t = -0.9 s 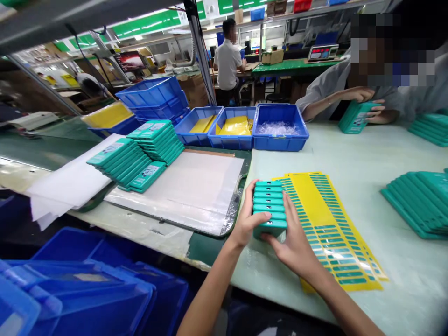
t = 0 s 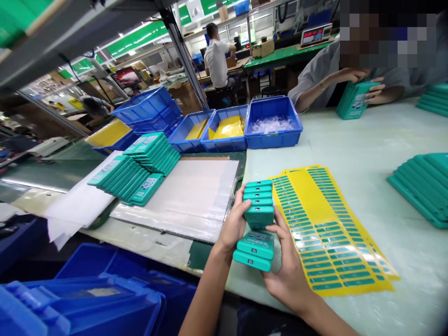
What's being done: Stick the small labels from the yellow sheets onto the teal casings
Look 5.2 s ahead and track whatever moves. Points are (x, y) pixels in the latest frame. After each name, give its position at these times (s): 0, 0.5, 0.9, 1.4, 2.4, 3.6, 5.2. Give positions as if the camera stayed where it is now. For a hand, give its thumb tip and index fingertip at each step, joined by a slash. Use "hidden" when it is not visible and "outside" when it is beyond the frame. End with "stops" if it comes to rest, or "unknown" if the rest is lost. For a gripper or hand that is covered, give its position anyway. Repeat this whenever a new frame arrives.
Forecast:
stack of teal casings: (257, 224) (259, 221) (260, 221) (260, 210) (261, 207) (261, 206) hidden
yellow label sheet: (325, 227) (325, 227) (325, 227) (325, 227) (313, 224) (308, 202) (251, 200)
right hand: (263, 254)/(266, 228) (263, 248)/(266, 207) (261, 246)/(276, 202) (260, 234)/(274, 189) (328, 208)/(325, 209) (328, 199)/(333, 198) (256, 177)/(263, 182)

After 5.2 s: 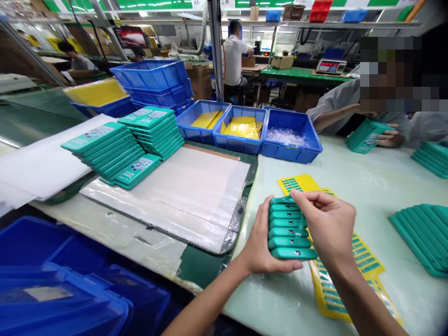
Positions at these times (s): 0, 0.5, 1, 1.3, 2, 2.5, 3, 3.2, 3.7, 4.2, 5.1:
yellow label sheet: (330, 222) (330, 222) (330, 222) (330, 222) (330, 222) (330, 222) (320, 219) (316, 218) (316, 219) (319, 207) (319, 207)
small teal label: (302, 224) (304, 225) (306, 230) (315, 200) (287, 206) (286, 206) hidden hidden hidden hidden hidden
small teal label: hidden hidden hidden hidden hidden hidden hidden hidden hidden (304, 211) (286, 214)
small teal label: hidden hidden hidden hidden hidden hidden hidden hidden hidden (326, 242) (313, 247)
right hand: (294, 190)/(296, 197) (292, 191)/(295, 197) (292, 194)/(299, 206) (311, 185)/(315, 183) (294, 194)/(298, 195) (289, 198)/(294, 197) (348, 222)/(345, 222) (339, 223)/(339, 224) (344, 224)/(346, 225) (318, 206)/(321, 209) (294, 209)/(299, 214)

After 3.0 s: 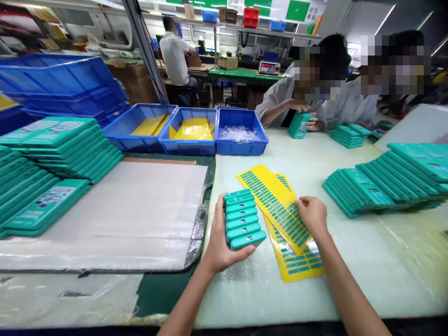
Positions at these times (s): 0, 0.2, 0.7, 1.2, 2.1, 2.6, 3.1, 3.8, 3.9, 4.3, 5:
yellow label sheet: (274, 203) (274, 203) (273, 204) (268, 195) (268, 195) (268, 195) (268, 195) (268, 195) (268, 195) (276, 200) (275, 201)
small teal label: hidden hidden hidden (250, 204) (237, 210) hidden hidden hidden hidden hidden hidden
small teal label: hidden hidden hidden (270, 225) (262, 233) (266, 207) (244, 214) (243, 214) (242, 212) hidden hidden
left hand: (255, 250)/(225, 193) (255, 250)/(225, 193) (257, 254)/(225, 194) (263, 256)/(227, 194) unknown
right hand: (296, 199)/(295, 200) (292, 202)/(292, 202) (293, 202)/(295, 202) (258, 195)/(264, 197) (241, 204)/(249, 206) (257, 200)/(261, 185) (247, 204)/(255, 198) (248, 204)/(254, 203) (246, 202)/(248, 200) (302, 201)/(300, 204) (293, 204)/(299, 205)

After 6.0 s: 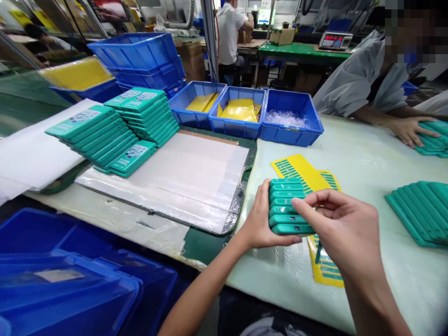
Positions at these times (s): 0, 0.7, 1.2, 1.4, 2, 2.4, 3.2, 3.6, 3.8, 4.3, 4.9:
yellow label sheet: (309, 187) (309, 187) (309, 187) (309, 187) (309, 187) (309, 187) (322, 194) (318, 192) stops
small teal label: (318, 251) (333, 192) (291, 219) (290, 219) (284, 219) hidden hidden hidden hidden hidden hidden
small teal label: hidden hidden hidden hidden hidden hidden hidden (343, 213) (358, 202) (307, 220) (287, 229)
left hand: (304, 249)/(269, 177) (305, 250)/(274, 176) (305, 248)/(273, 176) (306, 248)/(273, 177) (303, 248)/(275, 177) (301, 248)/(270, 178) (295, 244)/(266, 177) (298, 248)/(270, 177) (302, 249)/(272, 177) stops
right hand: (292, 199)/(302, 206) (350, 194)/(358, 193) (307, 205)/(313, 204) (303, 211)/(308, 208) (293, 209)/(297, 191) (301, 202)/(299, 191) (347, 213)/(345, 206) (353, 211)/(357, 215) (367, 202)/(371, 204) (320, 217)/(322, 215) (294, 224)/(300, 213)

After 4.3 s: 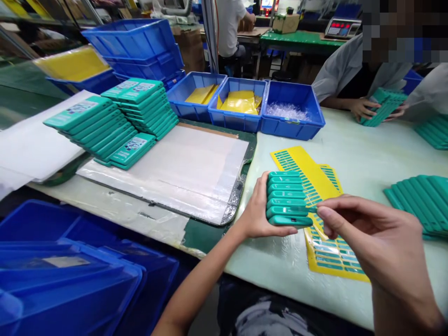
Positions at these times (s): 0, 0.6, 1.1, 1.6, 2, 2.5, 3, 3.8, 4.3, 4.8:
small teal label: (302, 210) (283, 219) hidden hidden hidden hidden hidden hidden hidden hidden
right hand: (316, 207)/(318, 205) (290, 214)/(297, 204) (298, 201)/(299, 181) (296, 185)/(291, 172) (290, 163)/(303, 187) (287, 158)/(285, 169) (277, 177)/(276, 180) (290, 173)/(289, 175) (310, 168)/(310, 174) (319, 169)/(320, 177)

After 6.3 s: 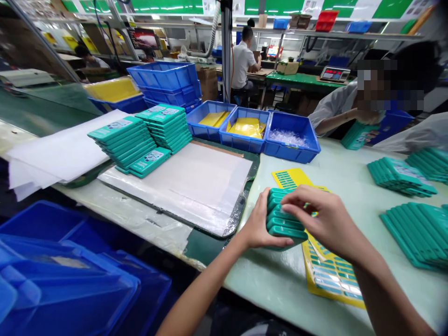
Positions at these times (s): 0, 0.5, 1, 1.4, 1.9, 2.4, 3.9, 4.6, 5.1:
stack of teal casings: (285, 217) (286, 217) (286, 217) (282, 218) (285, 228) (284, 215) (285, 220) stops
left hand: (296, 252)/(273, 187) (295, 251)/(270, 186) (295, 252)/(271, 187) (296, 249)/(277, 189) (296, 249)/(284, 202) (296, 250)/(273, 187) stops
right hand: (288, 204)/(286, 210) (308, 201)/(311, 211) (315, 201)/(317, 210) (280, 196)/(278, 207) (269, 211)/(270, 220) (290, 219)/(294, 229) (266, 170)/(271, 173) (291, 135)/(297, 132) (287, 136)/(291, 128)

